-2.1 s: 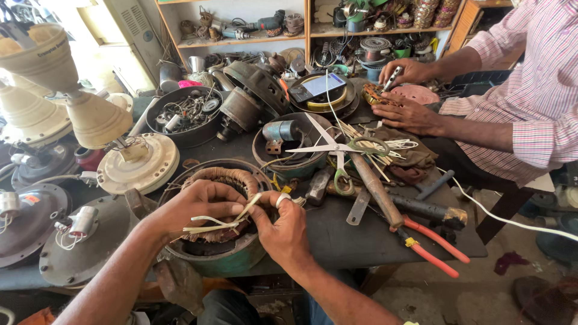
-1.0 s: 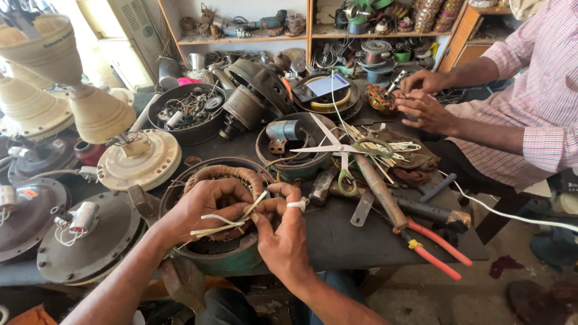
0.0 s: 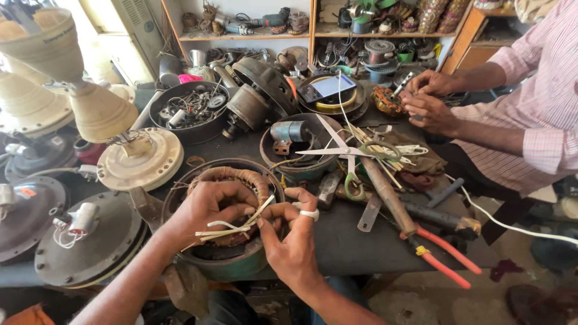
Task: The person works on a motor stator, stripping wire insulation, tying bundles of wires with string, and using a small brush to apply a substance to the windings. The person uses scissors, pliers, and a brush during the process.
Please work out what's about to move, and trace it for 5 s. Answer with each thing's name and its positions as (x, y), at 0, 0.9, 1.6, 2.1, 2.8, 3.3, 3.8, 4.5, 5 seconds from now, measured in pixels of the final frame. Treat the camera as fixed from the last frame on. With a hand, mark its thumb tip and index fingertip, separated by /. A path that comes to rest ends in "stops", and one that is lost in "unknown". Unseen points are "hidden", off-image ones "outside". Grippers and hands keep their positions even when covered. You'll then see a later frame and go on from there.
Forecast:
green-handled scissors: (350, 152) (350, 152) (350, 152) (350, 152) (350, 152) (350, 152) (350, 152) (352, 150) (349, 197)
bunch of white-sleeved stator lead wires: (240, 227) (236, 226) (235, 227) (236, 225) (235, 227) (221, 231) (235, 223) (225, 225) (216, 232)
left hand: (245, 212)/(251, 207) (249, 208)/(255, 214) (251, 213)/(256, 217) (242, 201)/(235, 197) (240, 206)/(233, 196) (230, 203)/(232, 203) (248, 209)/(263, 199) (263, 221)/(251, 218) (242, 212)/(247, 208)
right hand: (259, 220)/(284, 192) (260, 217)/(269, 207) (259, 222)/(260, 218) (263, 232)/(267, 230) (268, 236)/(268, 233) (256, 228)/(259, 225) (327, 175)/(346, 133) (366, 179)/(375, 154) (354, 234)/(348, 222)

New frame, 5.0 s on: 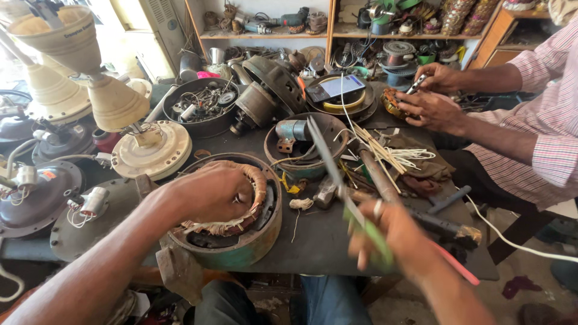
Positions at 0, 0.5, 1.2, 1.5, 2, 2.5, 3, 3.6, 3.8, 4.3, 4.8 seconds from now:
green-handled scissors: (348, 200) (287, 285) (264, 265) (260, 266) (258, 261) (318, 255) (387, 177) (397, 180) stops
bunch of white-sleeved stator lead wires: (217, 226) (205, 245) (214, 251) (210, 252) (211, 250) (223, 229) (223, 229) (248, 209) (248, 212) (245, 205) (252, 200)
left hand: (243, 208)/(249, 205) (243, 215)/(246, 208) (248, 220)/(253, 209) (247, 222)/(254, 208) (247, 222)/(251, 207) (159, 179)/(160, 171) (82, 290)/(74, 281) (99, 320)/(91, 311) (116, 289)/(107, 280) (218, 199)/(224, 181) (225, 234)/(225, 223)
right hand: (353, 238)/(349, 225) (297, 300)/(286, 292) (267, 284)/(262, 304) (266, 298)/(257, 302) (258, 283)/(259, 304) (298, 281)/(308, 245) (393, 177)/(399, 161) (238, 212)/(244, 209) (246, 215)/(242, 210) (251, 223)/(248, 208) (241, 226)/(236, 210)

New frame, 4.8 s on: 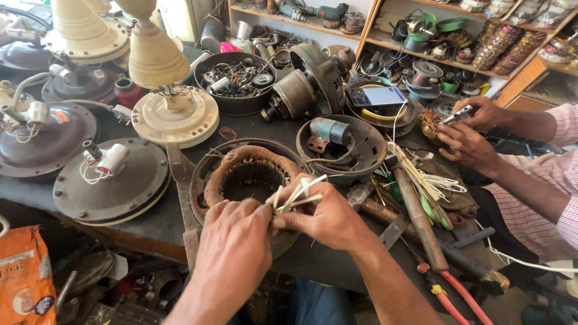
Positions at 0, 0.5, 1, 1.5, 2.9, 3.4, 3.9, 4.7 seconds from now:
small wad of white string: hidden hidden hidden hidden hidden (329, 207) (372, 217) (342, 270)
left hand: (266, 228)/(267, 216) (276, 228)/(271, 202) (283, 228)/(280, 205) (283, 224)/(282, 218) (336, 248)/(326, 248) (339, 254)/(332, 250) (322, 299)/(316, 284) (285, 295)/(284, 287)
right hand: (279, 221)/(274, 203) (287, 204)/(289, 207) (292, 211)/(288, 201) (331, 210)/(321, 193) (324, 216)/(332, 210) (349, 230)/(329, 212) (382, 222)/(378, 207) (360, 281)/(359, 273)

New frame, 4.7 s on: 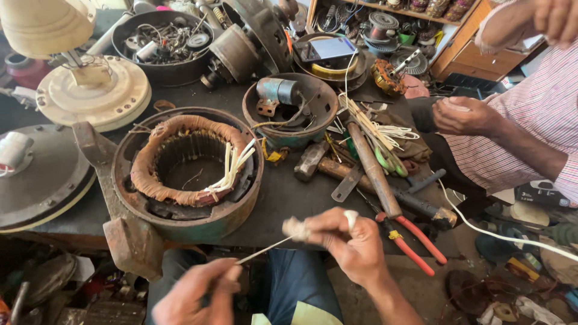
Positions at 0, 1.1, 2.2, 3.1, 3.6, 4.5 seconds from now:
small wad of white string: (295, 229) (332, 205) (276, 175) (294, 178) (290, 172) (284, 160)
length of white string: (264, 250) (199, 262) (297, 260) (318, 257) (391, 278) (358, 283)
left hand: (233, 263)/(231, 255) (168, 259)/(165, 250) (277, 284)/(286, 259) (288, 197)/(291, 182) (280, 174)/(281, 171) (284, 166)/(276, 161)
right hand: (313, 237)/(311, 230) (346, 208)/(347, 201) (284, 241)/(290, 215) (323, 202)/(319, 205) (401, 240)/(391, 240) (357, 256)/(354, 260)

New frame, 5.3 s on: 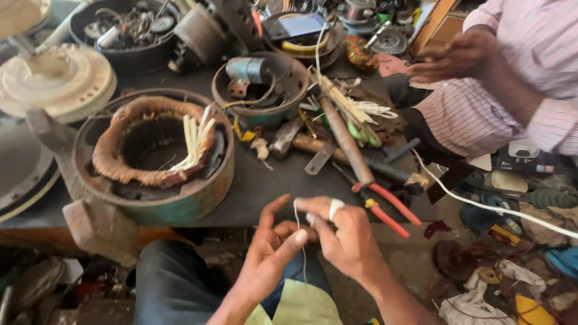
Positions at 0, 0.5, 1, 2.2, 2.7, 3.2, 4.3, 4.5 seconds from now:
length of white string: (299, 230) (226, 243) (205, 257) (272, 256) (286, 243) (289, 239) (277, 273) hidden
thin copper wire needle: hidden hidden hidden (253, 281) (291, 257) (281, 233) hidden hidden
left hand: (300, 234)/(292, 201) (195, 210)/(201, 191) (160, 223)/(163, 202) (257, 277)/(247, 264) (284, 248)/(282, 249) (281, 248)/(285, 253) (273, 270)/(272, 267) (260, 288)/(257, 287)
right hand: (317, 214)/(302, 201) (251, 271)/(236, 264) (226, 290)/(219, 283) (282, 237)/(279, 231) (290, 230)/(288, 223) (300, 219)/(288, 214) (291, 245)/(294, 205) (270, 292)/(254, 238)

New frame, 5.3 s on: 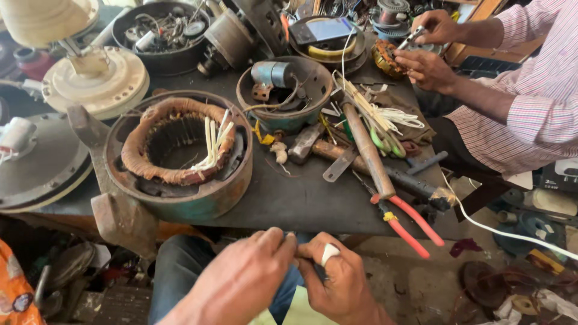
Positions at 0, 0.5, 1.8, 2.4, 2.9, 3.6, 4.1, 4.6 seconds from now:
length of white string: hidden hidden (295, 259) (288, 271) (284, 272) hidden hidden (283, 256)
thin copper wire needle: hidden hidden (265, 227) (262, 243) (262, 243) (262, 240) (251, 233) (253, 230)
left hand: (276, 265)/(286, 249) (290, 247)/(288, 244) (260, 240)/(268, 251) (263, 265)/(267, 266) (264, 269)/(263, 254) (267, 268)/(266, 269) (260, 247)/(263, 248) (264, 245)/(264, 244)
right hand: (299, 258)/(298, 252) (303, 245)/(304, 241) (291, 261)/(287, 258) (276, 275)/(277, 275) (278, 277)/(278, 277) (282, 267)/(284, 266) (293, 260)/(286, 258) (295, 261)/(287, 234)

